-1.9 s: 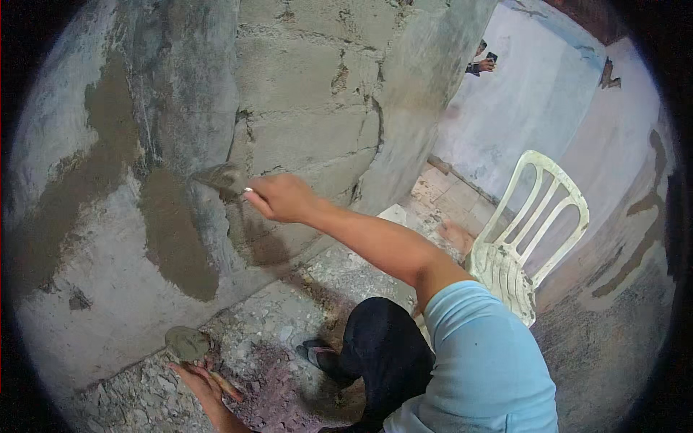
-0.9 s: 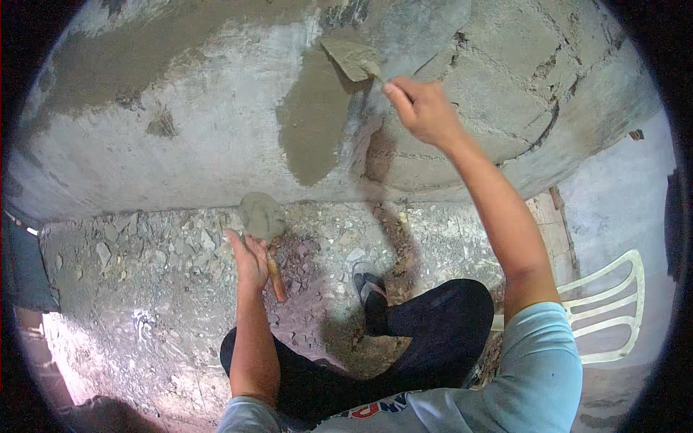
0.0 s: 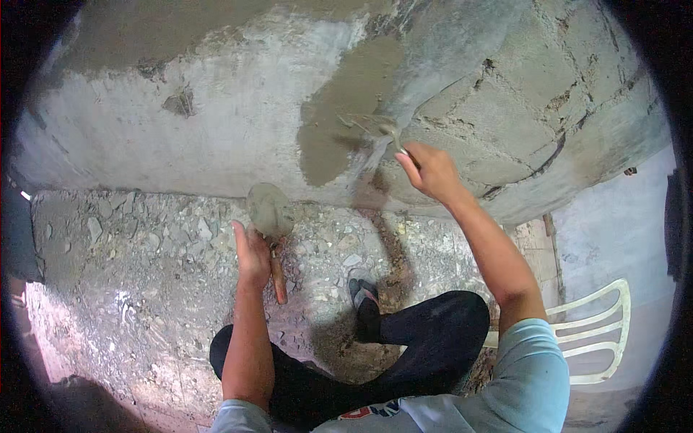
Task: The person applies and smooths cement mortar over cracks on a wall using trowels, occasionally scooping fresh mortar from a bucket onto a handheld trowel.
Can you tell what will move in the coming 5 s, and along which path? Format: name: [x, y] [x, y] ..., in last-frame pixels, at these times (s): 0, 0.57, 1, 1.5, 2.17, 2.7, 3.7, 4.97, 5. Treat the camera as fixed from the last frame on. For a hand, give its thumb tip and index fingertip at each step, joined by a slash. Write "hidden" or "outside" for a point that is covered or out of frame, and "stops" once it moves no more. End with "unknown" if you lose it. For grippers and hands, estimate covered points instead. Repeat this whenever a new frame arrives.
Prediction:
small pointed trowel: [377, 127] [356, 148] [442, 48] [377, 89] [282, 168] hidden hidden hidden hidden
large oval trowel with wooden handle: [270, 215] [271, 217] [271, 214] [292, 232] hidden hidden hidden hidden hidden
left hand: [229, 221]/[269, 212] [231, 222]/[272, 213] [230, 224]/[267, 214] [251, 242]/[275, 238] unknown
right hand: [400, 157]/[407, 154] [381, 159]/[389, 153] [450, 89]/[446, 93] [423, 220]/[436, 226] [336, 146]/[335, 139] unknown

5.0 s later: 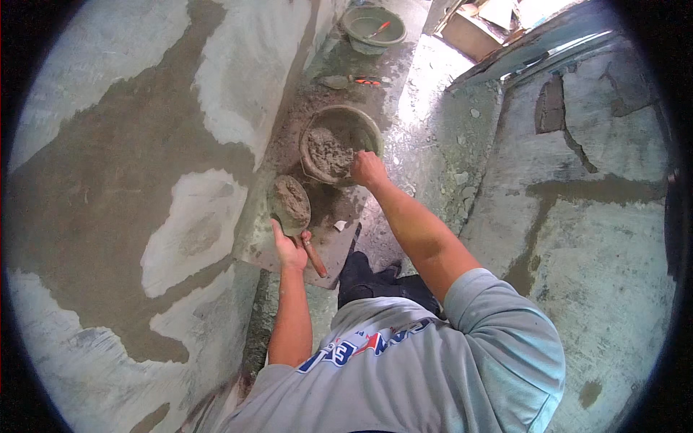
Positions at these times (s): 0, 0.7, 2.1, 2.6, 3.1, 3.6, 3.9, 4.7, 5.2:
small pointed trowel: [345, 158] [366, 152] [574, 161] [579, 155] [596, 165] [649, 204] [648, 210] [643, 212] [656, 233]
large oval trowel with wooden handle: [291, 209] [344, 156] [549, 135] [568, 127] [591, 146] [618, 170] [611, 167] [615, 183] [617, 181]
left hand: [271, 218]/[292, 211] [327, 156]/[349, 152] [548, 118]/[542, 133] [571, 111]/[565, 126] [595, 132]/[588, 147] [622, 152]/[618, 171] [615, 152]/[610, 170] [620, 167]/[615, 187] [622, 164]/[616, 185]
right hand: [357, 162]/[359, 164] [360, 184]/[365, 168] [570, 180]/[575, 174] [576, 168]/[580, 164] [591, 171]/[595, 172] [637, 196]/[635, 198] [638, 205]/[635, 201] [637, 216]/[634, 224] [651, 237]/[646, 244]

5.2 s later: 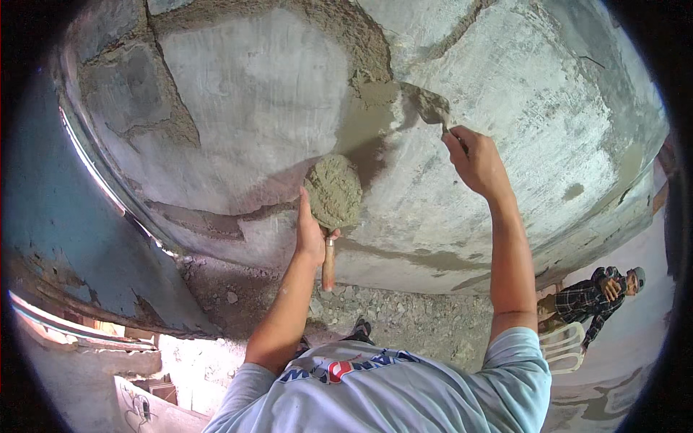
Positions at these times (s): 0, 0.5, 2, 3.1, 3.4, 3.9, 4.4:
small pointed trowel: [430, 106] [422, 105] [375, 106] [383, 58] [383, 116] [381, 44] [370, 101]
large oval trowel with wooden handle: [332, 197] [317, 211] [321, 209] [334, 201] [327, 206] [326, 221] [313, 220]
left hand: [299, 186]/[330, 188] [284, 204]/[316, 203] [294, 202]/[319, 202] [306, 193]/[332, 193] [299, 199]/[325, 198] [297, 213]/[324, 213] [285, 212]/[311, 209]
right hand: [447, 135]/[453, 145] [439, 144]/[439, 137] [374, 165]/[368, 160] [408, 71]/[422, 71] [400, 137]/[415, 141] [399, 66]/[412, 75] [384, 126]/[402, 128]

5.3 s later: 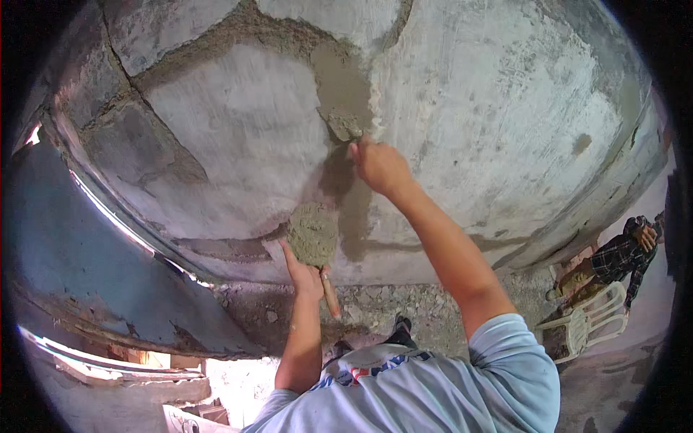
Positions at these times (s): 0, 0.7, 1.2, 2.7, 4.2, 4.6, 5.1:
small pointed trowel: [344, 127] [358, 129] [353, 104] [337, 251] [333, 60] [372, 65] [347, 87]
large oval trowel with wooden handle: [312, 238] [319, 242] [324, 236] [318, 251] [319, 235] [312, 245] [311, 247]
left hand: [280, 240]/[304, 232] [286, 245]/[314, 236] [290, 239]/[319, 228] [291, 248]/[317, 248] [284, 237]/[312, 226] [278, 248]/[307, 236] [278, 250]/[305, 241]
right hand: [355, 146]/[369, 150] [379, 146]/[393, 144] [372, 124]/[388, 120] [352, 264]/[350, 255] [344, 75]/[365, 80] [384, 87]/[391, 107] [366, 101]/[383, 112]

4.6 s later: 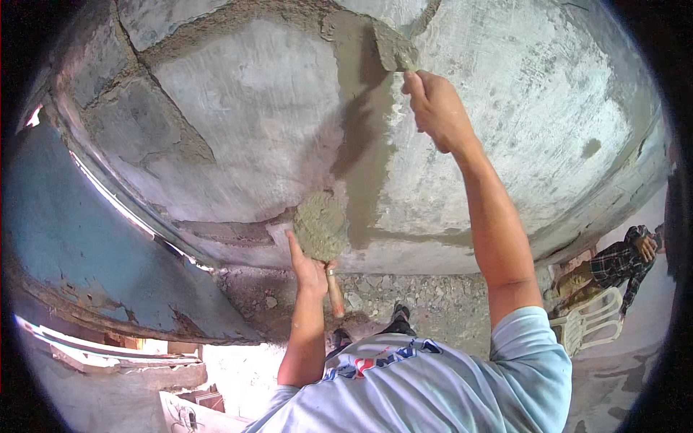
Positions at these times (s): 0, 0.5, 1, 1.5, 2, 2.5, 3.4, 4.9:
small pointed trowel: [395, 50] [367, 71] [366, 113] [374, 112] [364, 123] [380, 28] [362, 225] [348, 100]
large oval trowel with wooden handle: [321, 231] [319, 233] [313, 239] [314, 242] [321, 238] [319, 237] [315, 248] [332, 210]
left hand: [286, 232]/[315, 221] [285, 234]/[313, 226] [278, 242]/[305, 229] [280, 247]/[309, 237] [285, 241]/[314, 232] [284, 240]/[312, 230] [286, 250]/[311, 241] [298, 216]/[326, 201]
right hand: [408, 73]/[411, 94] [386, 86]/[402, 98] [382, 135]/[395, 136] [392, 129]/[404, 119] [376, 139]/[390, 138] [413, 32]/[433, 38] [377, 251]/[375, 241] [368, 143]/[373, 131]

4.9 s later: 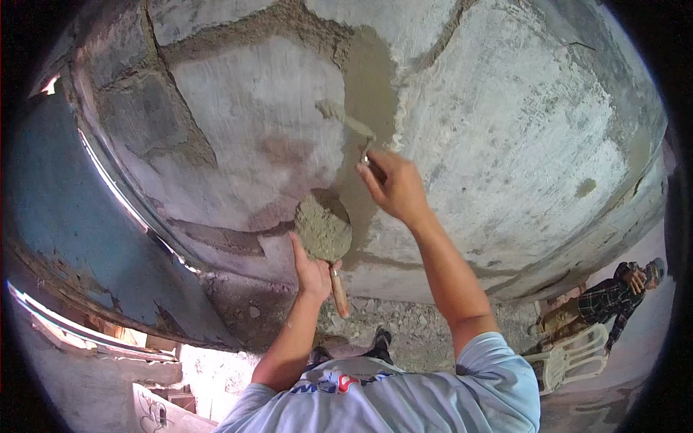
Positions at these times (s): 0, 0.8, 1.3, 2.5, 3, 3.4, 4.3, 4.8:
small pointed trowel: [351, 124] [391, 76] [359, 47] [345, 70] [344, 50] [374, 80] [339, 105] [331, 223]
large oval trowel with wooden handle: [324, 229] [315, 213] [318, 185] [310, 217] [303, 222] [299, 224] [295, 227] [298, 271]
left hand: [289, 232]/[319, 220] [277, 217]/[310, 204] [279, 187]/[316, 175] [274, 218]/[306, 205] [267, 225]/[300, 211] [264, 225]/[298, 211] [258, 234]/[285, 221] [279, 271]/[293, 267]
right hand: [364, 168]/[371, 158] [405, 101]/[410, 122] [391, 57]/[405, 70] [357, 91]/[353, 110] [352, 76]/[342, 93] [380, 115]/[373, 130] [353, 127]/[352, 147] [349, 241]/[344, 229]

